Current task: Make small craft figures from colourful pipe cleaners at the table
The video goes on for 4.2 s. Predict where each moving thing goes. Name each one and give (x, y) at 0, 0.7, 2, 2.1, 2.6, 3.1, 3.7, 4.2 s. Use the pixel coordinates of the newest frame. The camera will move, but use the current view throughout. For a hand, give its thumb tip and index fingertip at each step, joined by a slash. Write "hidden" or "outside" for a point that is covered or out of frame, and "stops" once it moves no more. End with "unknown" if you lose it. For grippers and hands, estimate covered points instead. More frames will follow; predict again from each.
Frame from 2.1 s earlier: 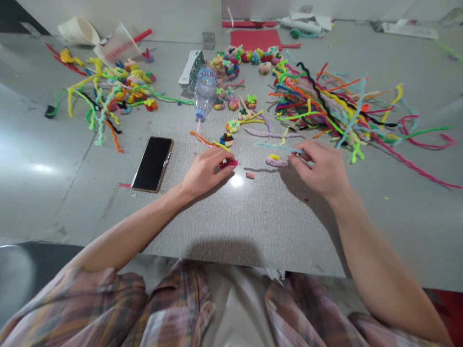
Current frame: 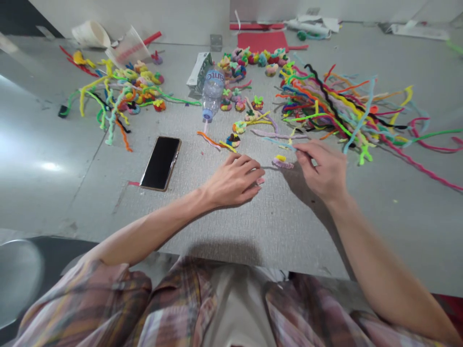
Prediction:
light blue pipe cleaner: (282, 146) (282, 147) (270, 170) (271, 171) (264, 175) (261, 178) (263, 172) (271, 151)
small pale pink pipe cleaner coil: (260, 180) hidden hidden hidden hidden hidden (259, 171) (281, 162)
left hand: (262, 186)/(263, 180) (253, 175)/(257, 171) (247, 169)/(256, 160) (248, 170)/(258, 161) (249, 178)/(263, 170) (250, 181)/(266, 174) (249, 175)/(257, 165) (241, 165)/(238, 164)
right hand: (298, 153)/(289, 151) (299, 156)/(291, 156) (288, 173)/(282, 177) (287, 174)/(282, 177) (273, 179)/(270, 182) (264, 181)/(260, 181) (274, 174)/(267, 175) (297, 160)/(290, 160)

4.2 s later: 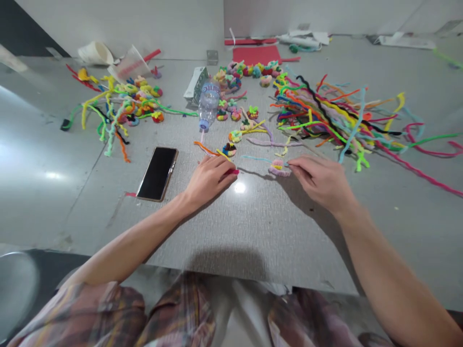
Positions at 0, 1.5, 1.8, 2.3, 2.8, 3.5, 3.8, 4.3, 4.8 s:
light blue pipe cleaner: (266, 160) (262, 171) (258, 174) (258, 173) (258, 175) (259, 180) (260, 184) (263, 181) (264, 182)
magenta pipe cleaner coil: (235, 172) (236, 170) (239, 178) (236, 172) (238, 174) (239, 181) (247, 183) (250, 179) (251, 182)
small pale pink pipe cleaner coil: (276, 172) (273, 172) (263, 174) (266, 175) (270, 177) (269, 181) hidden hidden hidden
left hand: (237, 174)/(234, 174) (238, 173)/(240, 170) (242, 180)/(244, 177) (240, 175)/(241, 172) (239, 175)/(242, 173) (244, 184)/(246, 181) (249, 189)/(250, 181) (245, 182)/(244, 179) (244, 183)/(246, 180)
right hand: (292, 168)/(285, 169) (287, 172)/(280, 173) (277, 177)/(271, 176) (280, 178)/(272, 176) (283, 177)/(273, 176) (269, 186)/(267, 176) (263, 184)/(259, 186) (267, 181)/(265, 185) (269, 181)/(266, 184)

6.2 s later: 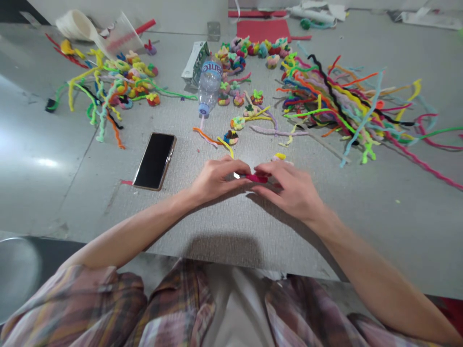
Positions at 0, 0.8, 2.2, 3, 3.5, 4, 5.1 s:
light blue pipe cleaner: hidden (253, 179) (307, 132) (284, 156) (265, 168) (262, 169) (258, 180)
magenta pipe cleaner coil: (256, 178) (263, 181) (334, 149) (309, 165) (289, 177) (283, 180) (272, 184)
lavender pipe cleaner coil: (281, 161) (281, 161) hidden (248, 165) (236, 164) (238, 169) (249, 179)
left hand: (252, 181)/(249, 176) (252, 180)/(247, 184) (285, 176)/(286, 171) (249, 165)/(248, 163) (238, 167)/(238, 165) (246, 171)/(241, 166) (250, 185)/(250, 179)
right hand: (255, 185)/(256, 173) (253, 183)/(253, 181) (322, 145)/(314, 141) (295, 159)/(288, 159) (278, 169)/(276, 178) (271, 170)/(270, 180) (262, 180)/(263, 185)

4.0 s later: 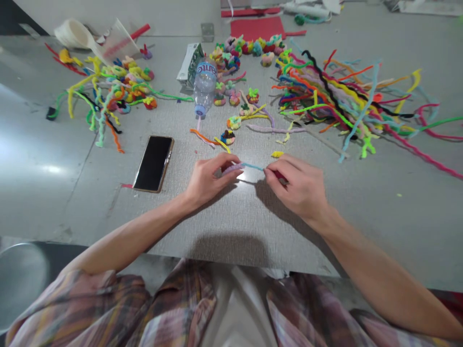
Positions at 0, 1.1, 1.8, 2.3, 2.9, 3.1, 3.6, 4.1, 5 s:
light blue pipe cleaner: (259, 168) (255, 178) (254, 177) (255, 175) (247, 160) (246, 160) (248, 161) (257, 173) (259, 174)
magenta pipe cleaner coil: (280, 177) (270, 182) (264, 180) (267, 177) (263, 160) (262, 162) (264, 162) (269, 177) (271, 177)
lavender pipe cleaner coil: (233, 169) (245, 178) (243, 176) (241, 173) (229, 161) (229, 162) (230, 163) (244, 172) (246, 171)
left hand: (243, 170)/(238, 166) (247, 184)/(247, 178) (246, 182)/(246, 177) (244, 175)/(243, 172) (236, 164)/(234, 160) (238, 165)/(235, 162) (241, 167)/(236, 164) (247, 178)/(243, 171) (245, 176)/(243, 172)
right hand: (267, 169)/(268, 179) (259, 179)/(261, 183) (256, 181)/(257, 182) (260, 177)/(255, 174) (276, 165)/(271, 163) (274, 166)/(269, 165) (271, 168)/(270, 160) (260, 174)/(256, 176) (261, 175)/(259, 181)

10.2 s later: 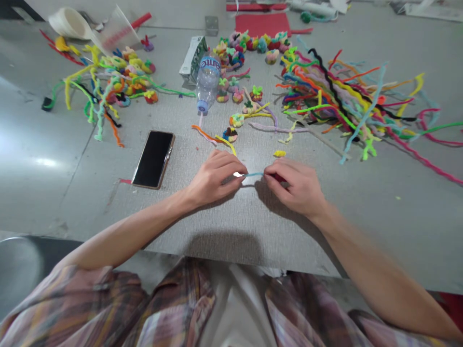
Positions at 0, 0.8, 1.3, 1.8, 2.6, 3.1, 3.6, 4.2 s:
light blue pipe cleaner: (257, 174) (261, 166) (258, 168) (259, 168) (257, 175) (254, 175) (252, 177) (242, 160)
magenta pipe cleaner coil: (279, 177) (282, 173) (280, 175) (279, 175) (270, 177) (268, 177) (264, 180) (256, 161)
lavender pipe cleaner coil: hidden (239, 167) (239, 167) (241, 169) (246, 173) (244, 172) (247, 176) (229, 161)
left hand: (245, 177)/(246, 177) (241, 168)/(239, 169) (244, 169)/(244, 168) (245, 173)/(245, 169) (247, 177)/(247, 173) (246, 177)/(247, 173) (247, 179)/(248, 176) (238, 162)/(238, 161)
right hand: (266, 175)/(265, 181) (271, 169)/(269, 174) (268, 172)/(266, 176) (268, 171)/(266, 176) (257, 180)/(256, 174) (260, 178)/(256, 178) (254, 182)/(252, 177) (270, 166)/(268, 166)

